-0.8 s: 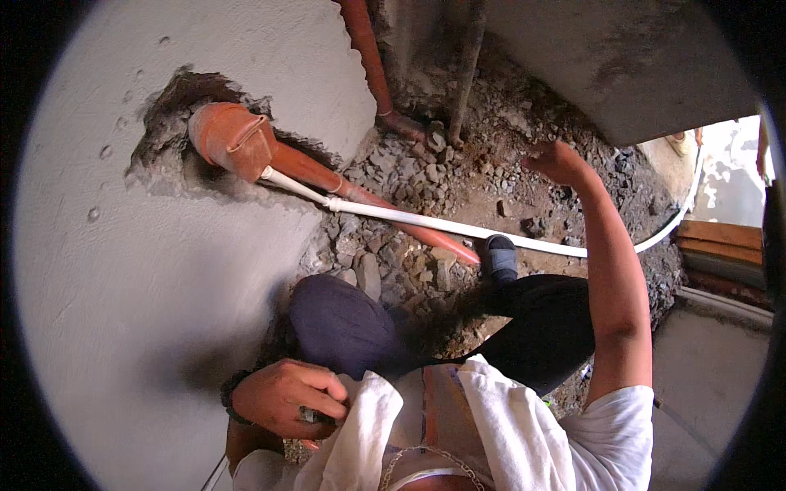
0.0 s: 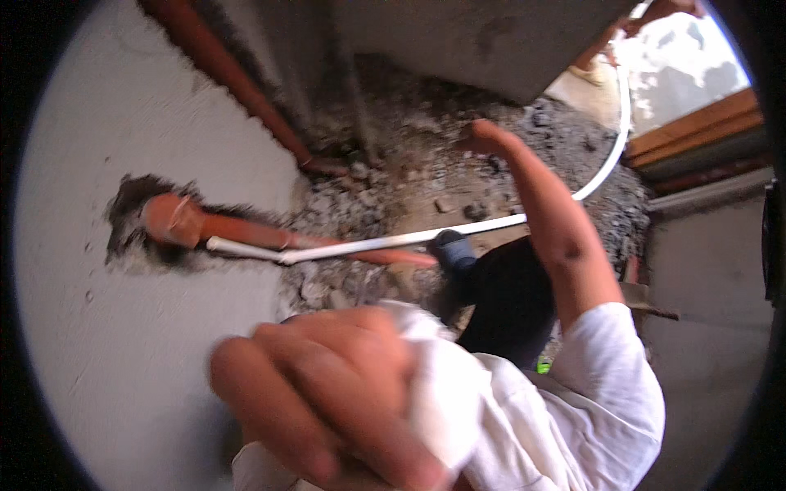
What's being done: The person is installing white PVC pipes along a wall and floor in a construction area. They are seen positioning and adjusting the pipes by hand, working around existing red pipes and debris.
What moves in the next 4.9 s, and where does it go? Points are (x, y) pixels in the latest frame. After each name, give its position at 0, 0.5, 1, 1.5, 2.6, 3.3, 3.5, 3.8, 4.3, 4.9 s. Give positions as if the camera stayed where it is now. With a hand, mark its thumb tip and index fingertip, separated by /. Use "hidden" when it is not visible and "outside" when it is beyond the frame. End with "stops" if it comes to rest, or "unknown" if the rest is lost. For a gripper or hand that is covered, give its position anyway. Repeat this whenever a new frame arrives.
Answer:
thin metal tie wire: hidden hidden hidden hidden (605, 68) (600, 131) (597, 147) (454, 180) (385, 185) (359, 215)
left hand: (286, 460)/(321, 436) (366, 487)/(373, 469) (393, 253)/(381, 215) (395, 244)/(381, 205) (367, 207)/(344, 175) (380, 217)/(366, 188) (355, 202)/(341, 182) (374, 189)/(363, 172) (325, 224)/(333, 223) (335, 252)/(334, 246)
right hand: (459, 150)/(469, 144) (456, 147)/(469, 142) (452, 151)/(469, 147) (462, 156)/(477, 151) (593, 66)/(587, 76) (665, 140)/(665, 145) (603, 141)/(595, 136) (462, 184)/(464, 183) (394, 179)/(395, 180) (365, 207)/(361, 212)

